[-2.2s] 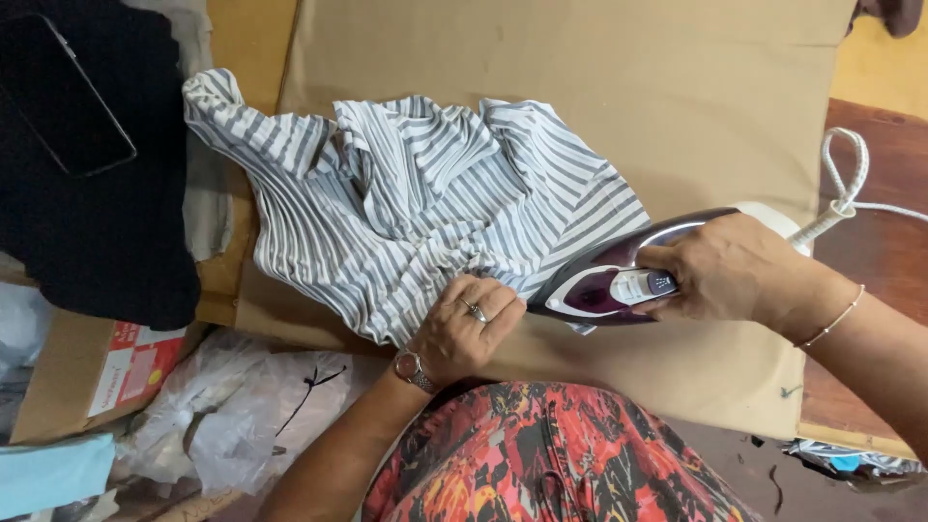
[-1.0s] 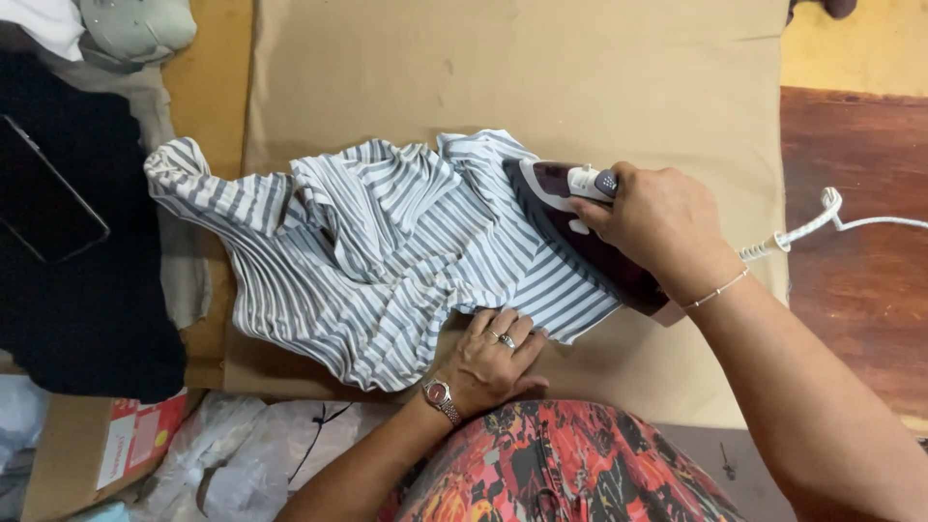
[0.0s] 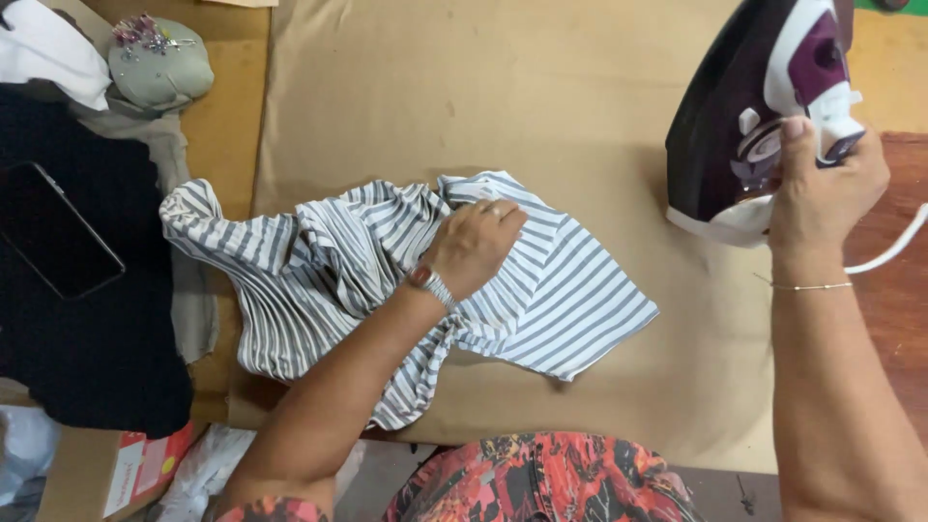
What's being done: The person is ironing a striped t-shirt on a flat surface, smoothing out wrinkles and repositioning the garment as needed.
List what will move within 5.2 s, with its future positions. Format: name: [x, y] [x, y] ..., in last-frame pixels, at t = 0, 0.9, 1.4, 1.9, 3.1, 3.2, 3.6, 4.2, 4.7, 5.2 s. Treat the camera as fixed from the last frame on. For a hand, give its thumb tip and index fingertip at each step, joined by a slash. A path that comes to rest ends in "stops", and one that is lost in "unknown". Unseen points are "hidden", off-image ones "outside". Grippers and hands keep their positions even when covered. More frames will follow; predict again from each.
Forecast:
grey and white striped t-shirt: [380, 276] [313, 243] [191, 183] [338, 246] [286, 287] [296, 289] [326, 264] [318, 268] stops
purple and white steam iron: [761, 123] [820, 275] [820, 275] [820, 275] [820, 275] [820, 275] [820, 275] [820, 275] [797, 265] [545, 411]
right hand: [795, 119]/[814, 140] [582, 324]/[576, 302] [453, 457]/[419, 462] [604, 290]/[591, 282] [609, 169]/[583, 165] [649, 182]/[622, 197] [600, 318]/[598, 302] [590, 317]/[617, 316] [767, 270]/[799, 257] [573, 343]/[621, 314]

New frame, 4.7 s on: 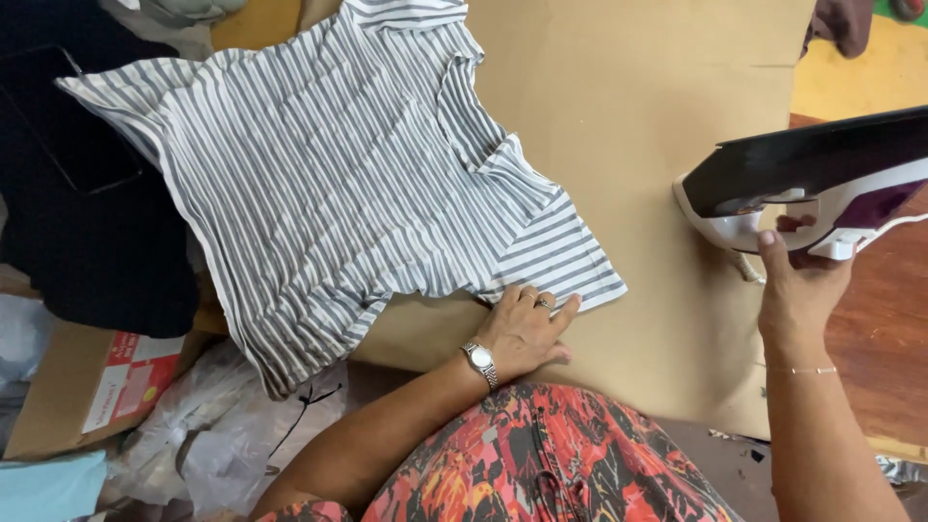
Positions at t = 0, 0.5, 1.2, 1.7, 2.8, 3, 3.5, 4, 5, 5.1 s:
grey and white striped t-shirt: [336, 188] [335, 186] [327, 169] [343, 161] [336, 160] [336, 157] [332, 150] [332, 153] [345, 182] [345, 180]
purple and white steam iron: [812, 186] [576, 281] [577, 306] [671, 275] [599, 205] [596, 171] [579, 150] [561, 138] [567, 175] [572, 187]
left hand: [573, 357]/[575, 296] [530, 331]/[538, 326] [495, 180]/[471, 170] [530, 175]/[506, 174] [530, 129]/[534, 119] [531, 123]/[534, 121] [476, 155]/[484, 137] [474, 155]/[476, 141] [510, 317]/[500, 280] [510, 311]/[500, 278]
right hand: [768, 231]/[799, 221] [583, 276]/[631, 255] [546, 319]/[580, 297] [612, 293]/[647, 288] [563, 241]/[595, 232] [559, 205]/[581, 176] [567, 167]/[596, 157] [553, 143]/[584, 134] [558, 164]/[593, 159] [563, 174]/[597, 171]

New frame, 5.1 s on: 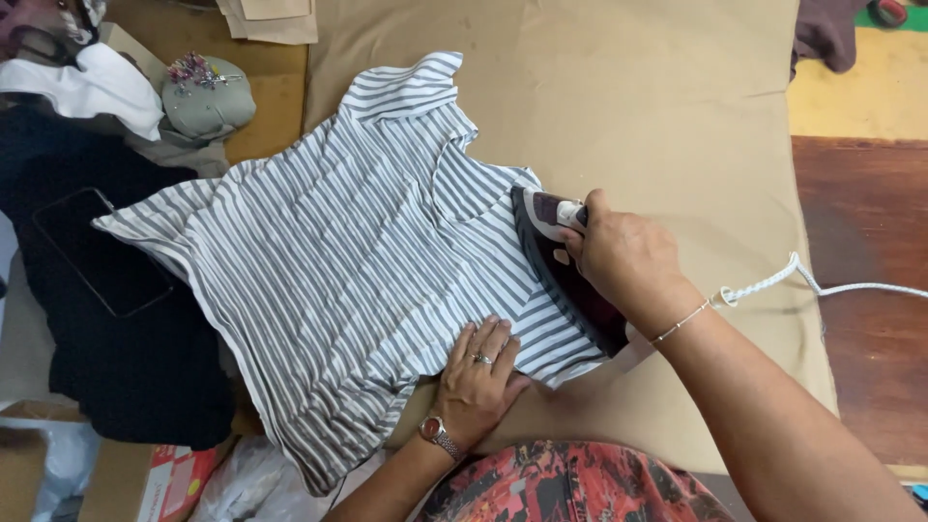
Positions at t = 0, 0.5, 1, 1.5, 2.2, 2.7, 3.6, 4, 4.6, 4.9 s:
purple and white steam iron: [573, 268] [657, 326] [632, 354] [673, 355] [821, 487] outside [708, 392] [648, 343] [646, 342] [653, 346]
left hand: [533, 376]/[518, 340] [523, 390]/[511, 347] [513, 383]/[497, 342] [541, 397]/[531, 367] [578, 431]/[564, 374] [564, 424]/[556, 381] stops
right hand: [564, 231]/[598, 224] [640, 297]/[682, 283] [622, 383]/[617, 342] [662, 366]/[666, 320] [843, 433]/outside [852, 492]/outside [694, 395]/[713, 406] [627, 318]/[650, 334] [626, 310]/[655, 332] [632, 313]/[662, 337]

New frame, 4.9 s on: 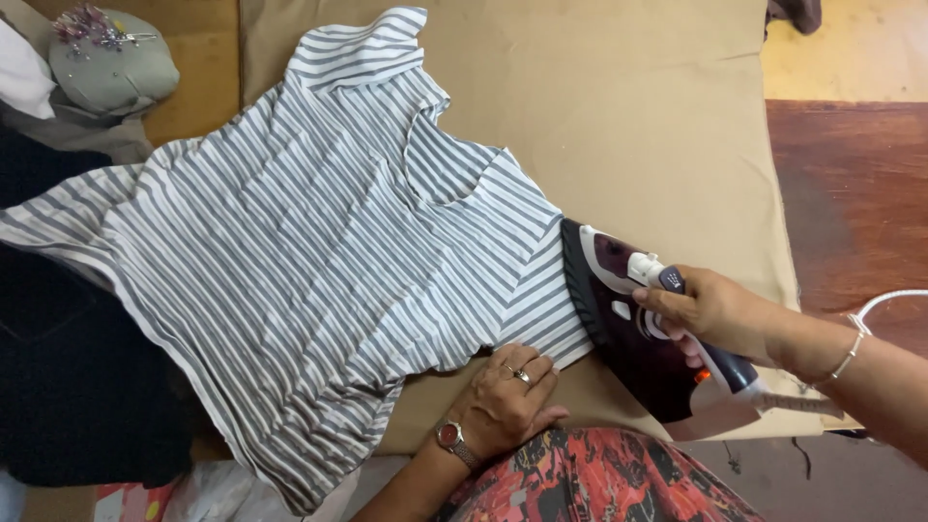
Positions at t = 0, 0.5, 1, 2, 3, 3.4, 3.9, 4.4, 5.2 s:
grey and white striped t-shirt: [312, 261] [308, 255] [311, 257] [330, 246] [332, 210] [404, 133] [447, 226] [444, 230] [427, 268]
purple and white steam iron: [650, 322] [647, 316] [675, 342] [796, 161] [906, 132] [906, 132] [906, 132] [817, 205] [692, 309]
left hand: [573, 411]/[555, 371] [572, 406]/[555, 369] [573, 404]/[556, 373] [500, 175]/[508, 165] [309, 29]/[318, 8] [456, 286]/[486, 277] [530, 378]/[532, 384] [535, 384]/[539, 382] [524, 395]/[525, 397]
right hand: [633, 292]/[667, 315] [632, 286]/[667, 309] [664, 327]/[703, 347] [770, 213]/[777, 197] [611, 52]/[634, 62] unknown

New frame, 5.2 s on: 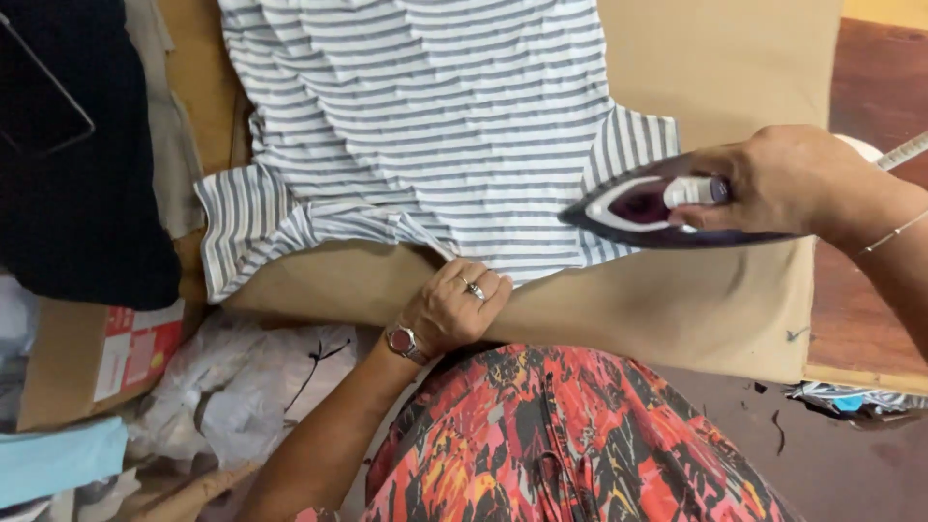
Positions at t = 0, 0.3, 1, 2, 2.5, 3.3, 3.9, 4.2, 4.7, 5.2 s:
grey and white striped t-shirt: [428, 130] [436, 134] [430, 103] [422, 105] [424, 101] [451, 94] [445, 92] [429, 49] [503, 115] [476, 131]
purple and white steam iron: [696, 200] [624, 226] [665, 244] [723, 189] [750, 173] outside outside stops
left hand: [506, 278]/[508, 282] [499, 282]/[495, 291] [584, 298]/[572, 243] [586, 282]/[584, 219] [582, 281]/[584, 217] [606, 258]/[618, 259] [496, 246]/[506, 234] [237, 135]/[240, 110] outside [665, 188]/[695, 135]
right hand: [677, 208]/[683, 171] [603, 260]/[599, 209] [611, 258]/[630, 218] [697, 156]/[757, 159] [732, 133]/[789, 140] outside [648, 240]/[642, 207] [605, 213]/[598, 194] [698, 192]/[690, 204] outside

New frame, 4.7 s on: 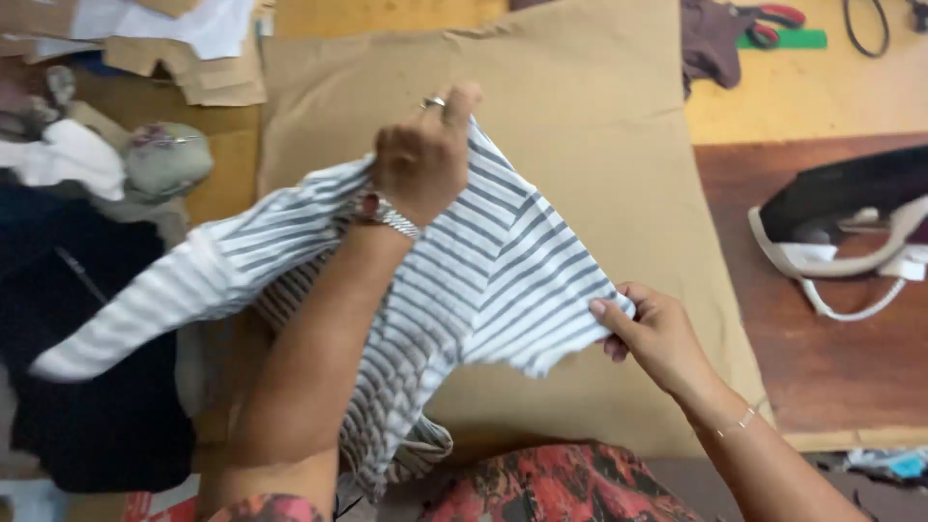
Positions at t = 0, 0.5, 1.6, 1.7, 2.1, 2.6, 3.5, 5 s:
grey and white striped t-shirt: [428, 283] [429, 284] [428, 296] [425, 297] [424, 297] [428, 302] stops
purple and white steam iron: [848, 215] [848, 215] [740, 425] [742, 426] [741, 446] [616, 300] [592, 278] [853, 223]
left hand: [455, 122]/[474, 96] [592, 299]/[603, 254] [533, 391]/[534, 343] [532, 392]/[533, 344] [530, 393]/[532, 345] [577, 401]/[581, 341] [574, 405]/[579, 340] [410, 280]/[401, 245]
right hand: [597, 307]/[599, 316] [817, 282]/[859, 289] [794, 405]/[818, 486] [792, 407]/[822, 490] [789, 435]/[825, 508] [641, 289]/[668, 311] [620, 267]/[646, 291] [894, 238]/[865, 247]

